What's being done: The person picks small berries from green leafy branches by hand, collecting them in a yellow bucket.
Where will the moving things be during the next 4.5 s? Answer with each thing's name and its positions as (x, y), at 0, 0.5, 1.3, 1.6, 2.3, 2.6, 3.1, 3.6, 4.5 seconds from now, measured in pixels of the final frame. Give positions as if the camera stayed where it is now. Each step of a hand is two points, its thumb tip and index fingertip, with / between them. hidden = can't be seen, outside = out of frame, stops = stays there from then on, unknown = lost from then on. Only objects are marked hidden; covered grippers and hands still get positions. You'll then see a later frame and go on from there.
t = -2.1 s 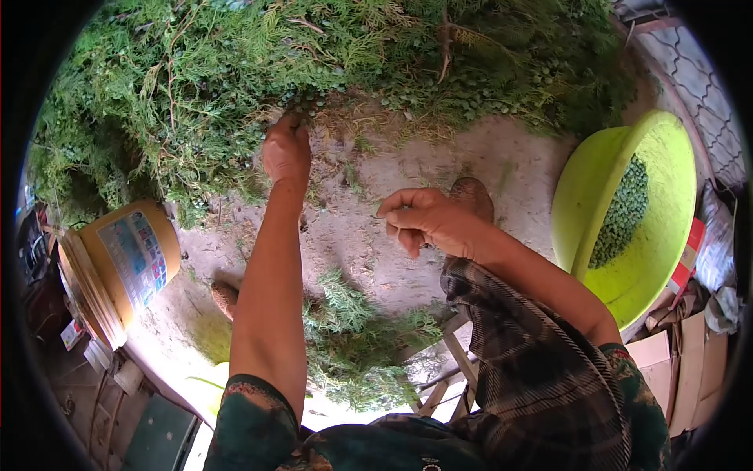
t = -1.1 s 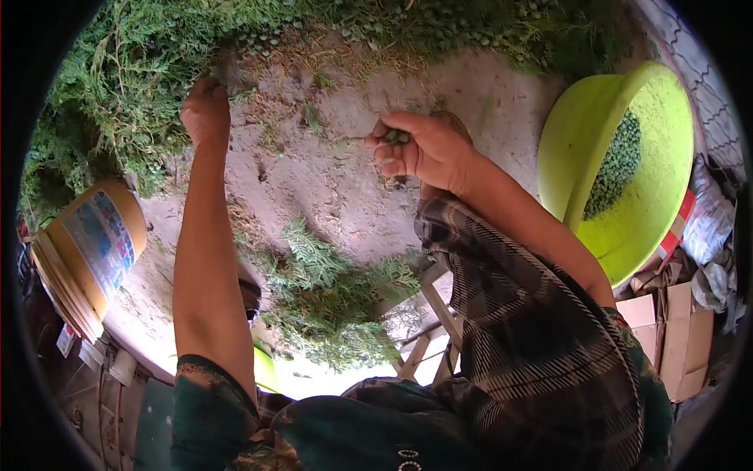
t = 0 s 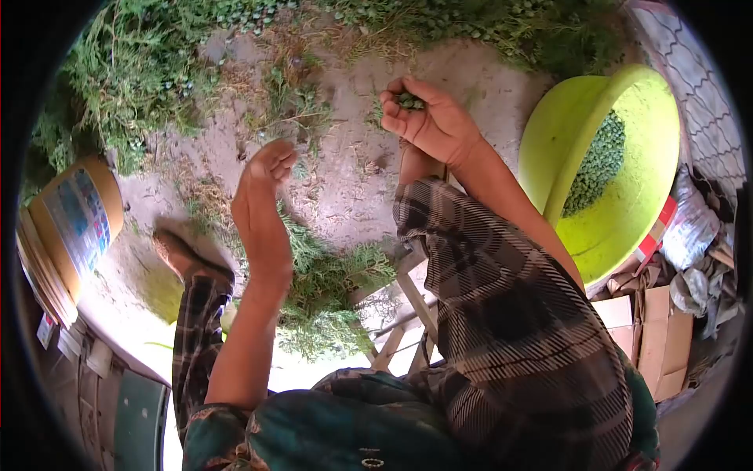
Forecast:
handful of green berries: (409, 101) (417, 110) (379, 123) (372, 119) (352, 108) (345, 111) (360, 119) (392, 98) (336, 136)
small green cypress sprig: (294, 108) (294, 108) (289, 80) (289, 94) (323, 130) (322, 141) (313, 158) (292, 160) (321, 173)
left hand: (259, 165)/(284, 143) (250, 162)/(250, 160) (304, 114)/(295, 108) (296, 115)/(289, 110) (311, 116)/(314, 121) (317, 121)/(319, 137) (320, 123)/(333, 136) (307, 112)/(321, 130) (317, 122)/(318, 134)
right hand: (411, 80)/(396, 90) (411, 84)/(402, 94) (368, 98)/(361, 108) (360, 100)/(354, 107) (324, 117)/(328, 126) (325, 120)/(327, 127) (361, 93)/(335, 107) (386, 73)/(369, 82) (321, 144)/(332, 143)

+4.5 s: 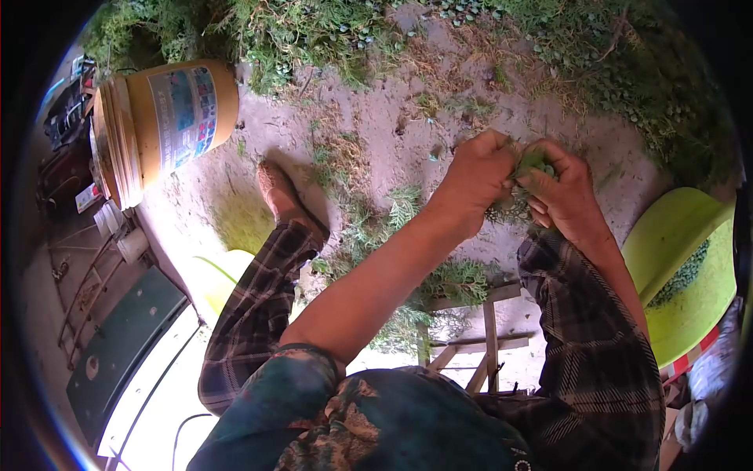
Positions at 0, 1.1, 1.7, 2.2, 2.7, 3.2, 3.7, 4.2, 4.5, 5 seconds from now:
handful of green berries: (535, 168) (573, 166) (567, 170) (551, 178) (520, 236) (552, 188) (566, 166) (557, 171) (558, 187) (552, 183)
left hand: (520, 146)/(514, 156) (525, 163)/(513, 159) (540, 178)/(545, 156) (562, 5)/outside (590, 53)/(570, 46) (458, 108)/(456, 108) (543, 173)/(543, 165) (548, 168)/(548, 164) (541, 169)/(541, 170) (558, 176)/(554, 178)
right hand: (524, 170)/(525, 170) (590, 151)/(556, 142) (576, 148)/(556, 140) (555, 154)/(535, 165) (508, 226)/(506, 245) (553, 165)/(530, 160) (576, 144)/(556, 135) (569, 154)/(554, 146) (567, 156)/(544, 155) (561, 151)/(540, 158)

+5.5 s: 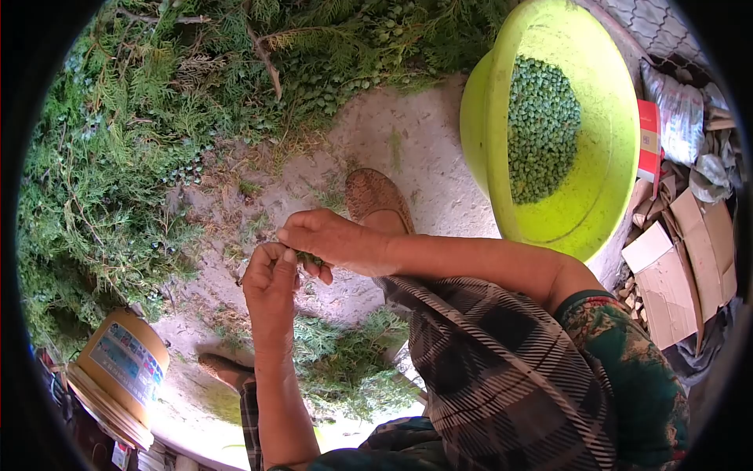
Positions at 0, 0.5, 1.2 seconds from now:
handful of green berries: (309, 258) (334, 221) (333, 234)
thin brownish twig: (254, 226) (254, 226) (224, 247)
left hand: (291, 251)/(294, 259) (284, 283)/(287, 280) (244, 263)/(238, 257)
right hand: (283, 234)/(290, 251) (317, 185)/(321, 208) (307, 201)/(318, 227)

